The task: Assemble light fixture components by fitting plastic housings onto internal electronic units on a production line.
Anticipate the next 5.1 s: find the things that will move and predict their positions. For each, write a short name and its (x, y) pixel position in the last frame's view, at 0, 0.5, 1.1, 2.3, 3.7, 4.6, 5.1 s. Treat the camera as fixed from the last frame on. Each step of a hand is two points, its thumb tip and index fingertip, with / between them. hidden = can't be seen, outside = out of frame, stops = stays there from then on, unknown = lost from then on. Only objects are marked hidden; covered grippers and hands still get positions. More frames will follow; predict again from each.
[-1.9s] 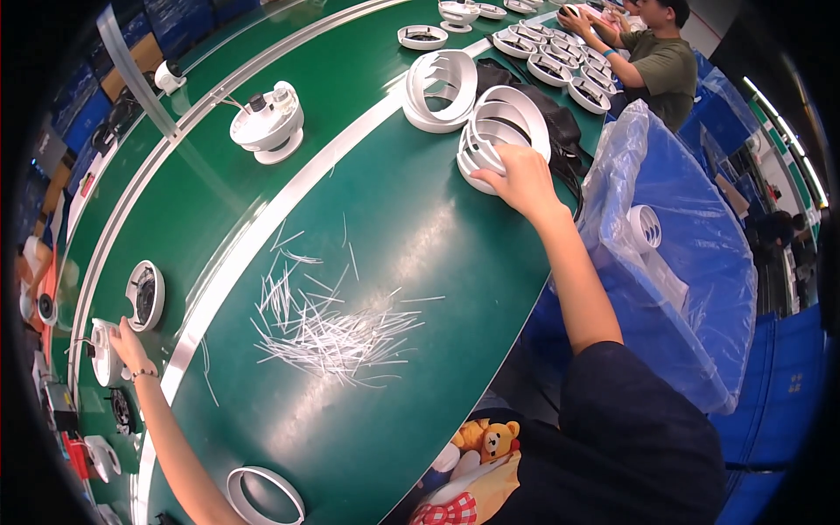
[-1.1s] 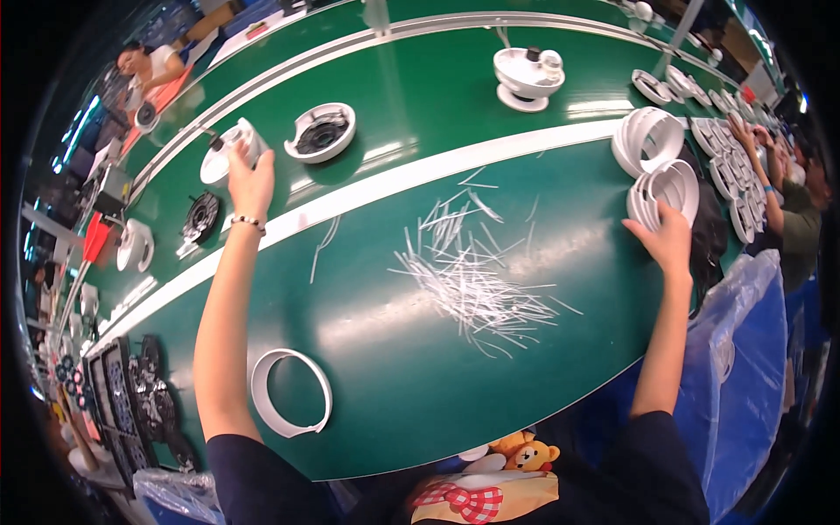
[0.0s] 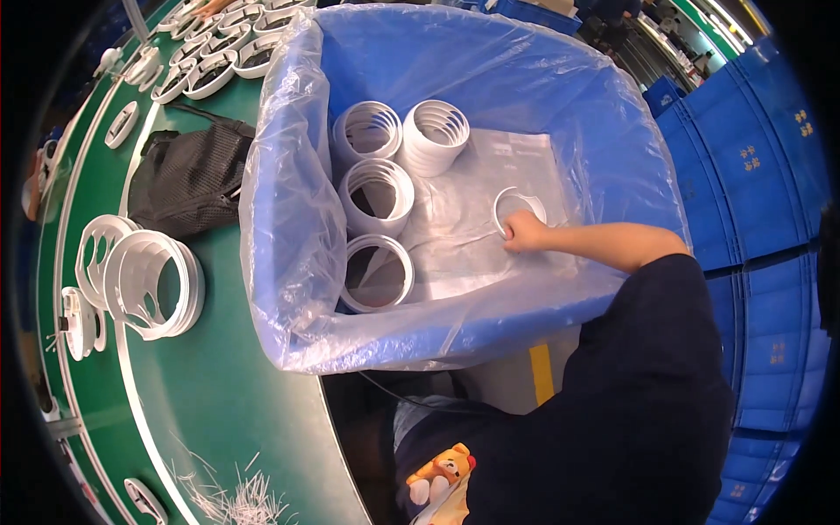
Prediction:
stack of white housing rings: (155, 283) (155, 283) (165, 288) (159, 384) (163, 427) stops
stack of white housing rings: (102, 260) (102, 260) (102, 260) (119, 332) (122, 425) stops
single white housing ring: (520, 213) (407, 153) (75, 272) (139, 386) hidden hidden hidden
stack of white housing rings: (434, 136) (434, 136) (434, 136) (434, 136) (440, 173) outside (290, 478)
left hand: outside outside (120, 296)/(121, 299) (97, 324)/(102, 324) unknown
right hand: (506, 245)/(514, 237) (471, 186)/(461, 172) (119, 301)/(108, 304) (196, 428)/(152, 412) (443, 221)/(436, 192) outside (318, 477)/(307, 462)

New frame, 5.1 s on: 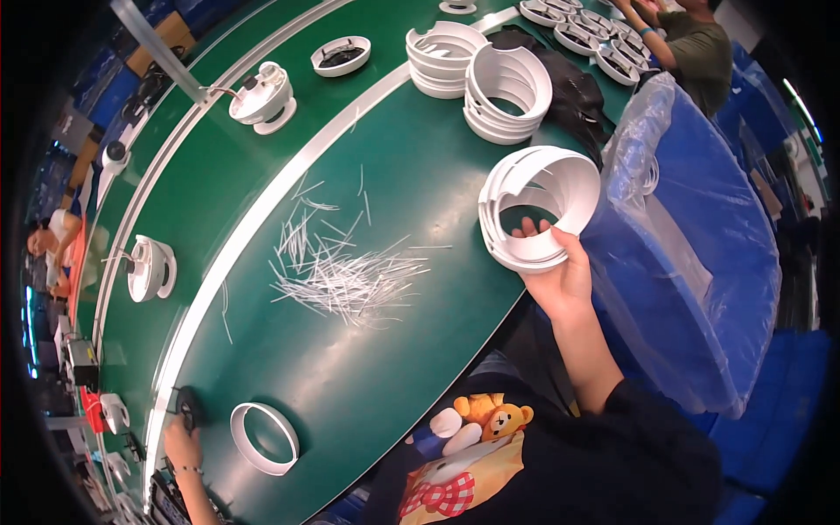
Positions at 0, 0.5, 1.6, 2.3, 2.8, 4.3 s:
stack of white housing rings: (538, 207) (543, 209) (567, 142) stops
round black internal unit: (188, 411) (189, 445) stops
stack of white housing rings: hidden hidden hidden (618, 229) (659, 225) (365, 106)
left hand: (197, 434)/(183, 421) (437, 295)/(403, 251) (534, 185)/(500, 159) (395, 291)/(354, 247) (357, 294)/(328, 246) (361, 123)/(367, 130)
right hand: (555, 229)/(542, 223) (565, 219)/(545, 219) (697, 223)/(684, 201) (598, 265)/(586, 250) (667, 277)/(663, 261) (533, 211)/(502, 165)

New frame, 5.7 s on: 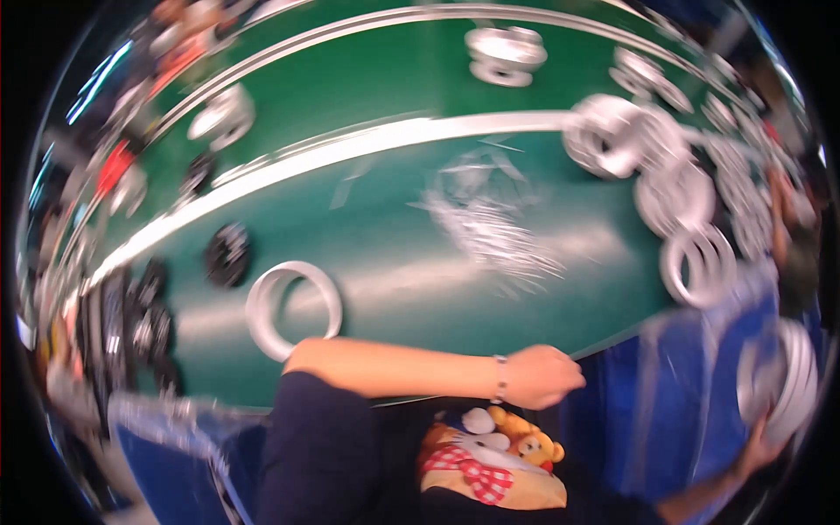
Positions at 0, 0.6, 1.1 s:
stack of white housing rings: (777, 381) (622, 209) (624, 206)
left hand: (560, 392)/(577, 382) (558, 377)/(585, 373) (613, 220)/(610, 236)
right hand: (767, 413)/(787, 405) (645, 231)/(638, 223) (653, 422)/(690, 396)

